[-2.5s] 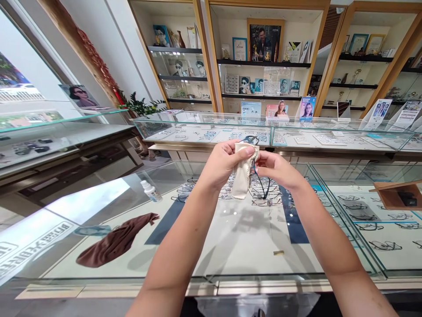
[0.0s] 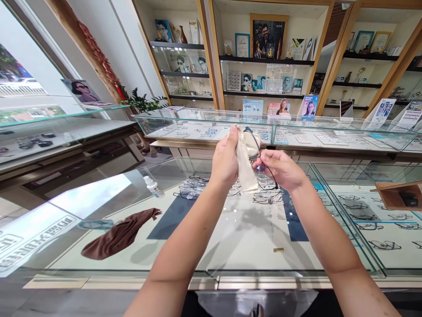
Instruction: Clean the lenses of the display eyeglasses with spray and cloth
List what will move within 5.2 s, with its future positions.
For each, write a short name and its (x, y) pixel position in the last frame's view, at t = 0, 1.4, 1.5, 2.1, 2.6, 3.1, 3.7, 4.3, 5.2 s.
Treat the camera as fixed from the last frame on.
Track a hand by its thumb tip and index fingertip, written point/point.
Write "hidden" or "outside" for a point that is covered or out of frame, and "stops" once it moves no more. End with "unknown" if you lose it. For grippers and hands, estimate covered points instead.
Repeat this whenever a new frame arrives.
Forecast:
blue-framed rectangular eyeglasses: (259, 158) (252, 157) (252, 156) (280, 149) (277, 164) (273, 157) (259, 132) (259, 132) (261, 129)
cream cleaning cloth: (246, 162) (240, 151) (246, 151) (231, 140) (239, 157) (218, 153) (206, 142) (214, 145) (209, 145)
left hand: (234, 119)/(249, 135) (222, 125)/(236, 112) (234, 132)/(247, 117) (249, 139)/(248, 127) (272, 178)/(263, 144) (263, 175)/(242, 137) (250, 145)/(225, 122) (255, 149)/(230, 121) (253, 147)/(226, 114)
right hand: (260, 156)/(257, 165) (249, 158)/(252, 168) (251, 156)/(252, 168) (283, 143)/(283, 154) (278, 163)/(281, 174) (320, 125)/(321, 153) (326, 123)/(313, 153) (279, 143)/(291, 125) (281, 139)/(292, 122)

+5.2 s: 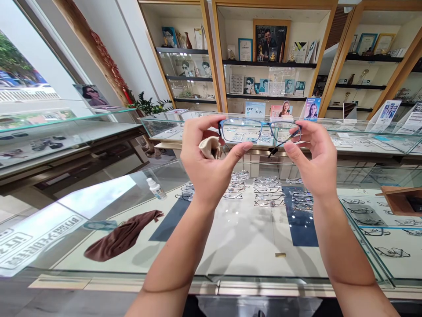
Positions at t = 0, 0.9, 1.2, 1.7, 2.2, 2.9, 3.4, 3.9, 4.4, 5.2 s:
cream cleaning cloth: (210, 148) (207, 149) (202, 147) (199, 143) (198, 141) (209, 147) (201, 145) (204, 144) (203, 145) (200, 147)
left hand: (255, 150)/(227, 117) (253, 151)/(224, 121) (247, 150)/(221, 120) (241, 151)/(217, 117) (236, 150)/(215, 116) (253, 152)/(226, 122) (243, 145)/(218, 119) (244, 144)/(221, 120) (247, 147)/(223, 120) (249, 150)/(222, 119)
right hand: (283, 142)/(294, 125) (308, 130)/(315, 140) (307, 131)/(315, 142) (305, 134)/(311, 142) (298, 139)/(306, 148) (296, 136)/(307, 143) (299, 137)/(311, 140) (304, 137)/(315, 143) (304, 138)/(317, 146) (303, 144)/(312, 147)

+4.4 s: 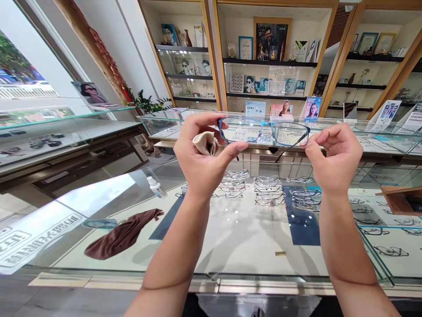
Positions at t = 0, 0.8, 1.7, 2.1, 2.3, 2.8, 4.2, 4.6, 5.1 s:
cream cleaning cloth: (205, 144) (202, 145) (207, 141) (208, 140) (208, 141) (209, 140) (221, 148) (221, 147) (225, 152)
right hand: (305, 137)/(318, 146) (304, 143)/(313, 146) (302, 140)/(311, 141) (304, 136)/(308, 135) (303, 136)/(307, 132) (288, 143)/(295, 121) (289, 139)/(288, 121) (288, 137)/(284, 121) (307, 135)/(299, 122)

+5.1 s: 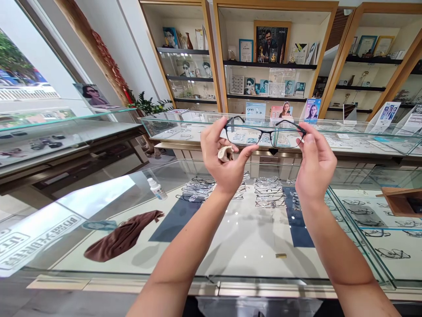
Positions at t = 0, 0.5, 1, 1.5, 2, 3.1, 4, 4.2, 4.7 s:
blue-framed rectangular eyeglasses: (262, 135) (265, 135) (266, 135) (267, 137) (266, 137) (277, 150) (303, 184) (301, 186) hidden
cream cleaning cloth: (226, 154) (229, 154) (229, 153) (225, 156) (229, 158) (243, 200) (239, 173) stops
left hand: (255, 145)/(222, 115) (257, 149)/(228, 118) (259, 146)/(231, 117) (258, 146)/(227, 116) (252, 140)/(232, 114) (271, 146)/(273, 158) (261, 182)/(251, 187) (264, 182)/(250, 187) (263, 184)/(249, 187)
right hand: (308, 137)/(300, 124) (310, 133)/(301, 130) (308, 133)/(300, 131) (303, 134)/(296, 134) (308, 136)/(298, 135) (276, 158)/(275, 152) (306, 184)/(307, 187) (304, 186)/(304, 189) (303, 184)/(302, 192)

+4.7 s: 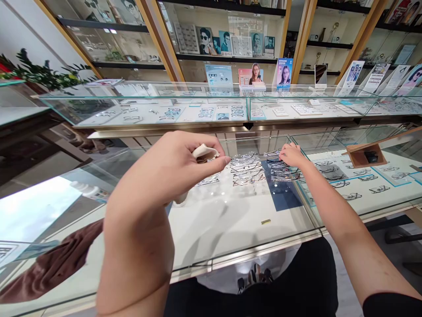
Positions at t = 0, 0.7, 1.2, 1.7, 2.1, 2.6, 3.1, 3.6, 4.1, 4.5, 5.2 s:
thin-rimmed round eyeglasses: hidden (277, 156) (257, 130) (219, 107) (233, 116) (262, 120) (254, 121) (249, 125) (273, 117) (277, 113) (247, 137)
cream cleaning cloth: (204, 154) (204, 154) (191, 143) (177, 123) (174, 122) (172, 121) (191, 166) (198, 165) (198, 166) (207, 171) (190, 172)
left hand: (233, 162)/(218, 168) (234, 163)/(218, 169) (230, 145)/(221, 156) (228, 115)/(228, 124) (222, 124)/(227, 115) (211, 107)/(215, 107) (233, 114)/(230, 124) (242, 126)/(231, 127) (230, 131)/(221, 127) (234, 130)/(226, 131) (238, 129)/(234, 130)
right hand: (281, 154)/(280, 162) (279, 152)/(274, 155) (268, 138)/(258, 129) (237, 132)/(216, 113) (239, 117)/(234, 123) (260, 114)/(264, 123) (255, 117)/(259, 126) (249, 120)/(255, 127) (271, 111)/(274, 124) (276, 106)/(278, 119) (244, 134)/(251, 139)

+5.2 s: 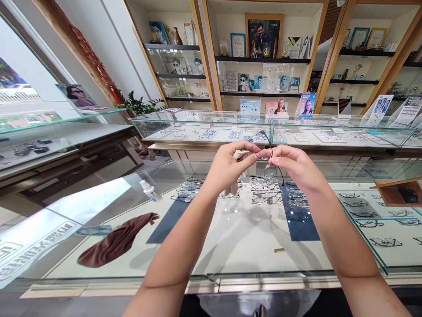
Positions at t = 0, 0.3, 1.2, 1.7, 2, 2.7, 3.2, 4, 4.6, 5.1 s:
thin-rimmed round eyeglasses: (271, 161) (267, 166) (238, 197) (236, 216) (251, 226) (278, 215) (296, 194) (265, 187) (261, 197) (266, 188)
cream cleaning cloth: (233, 185) (232, 187) (201, 233) (188, 256) (199, 264) (202, 255) (206, 244) stops
small white spray bottle: (148, 190) (148, 190) (148, 190) (148, 190) (148, 190) (148, 190) (156, 189) (240, 191) (243, 195) (238, 195)
left hand: (264, 154)/(260, 154) (266, 158)/(256, 157) (234, 194)/(223, 189) (235, 207)/(224, 204) (248, 211)/(240, 206) (240, 211)/(237, 208) (170, 187)/(160, 184) (233, 166)/(243, 194) (249, 178)/(242, 200) (239, 174)/(241, 201)
right hand: (269, 159)/(274, 163) (264, 163)/(271, 168) (230, 198)/(239, 199) (225, 223)/(238, 220) (241, 228)/(254, 229) (276, 207)/(281, 211) (297, 188)/(296, 193) (266, 183)/(269, 187) (254, 197)/(259, 201) (264, 186)/(266, 191)

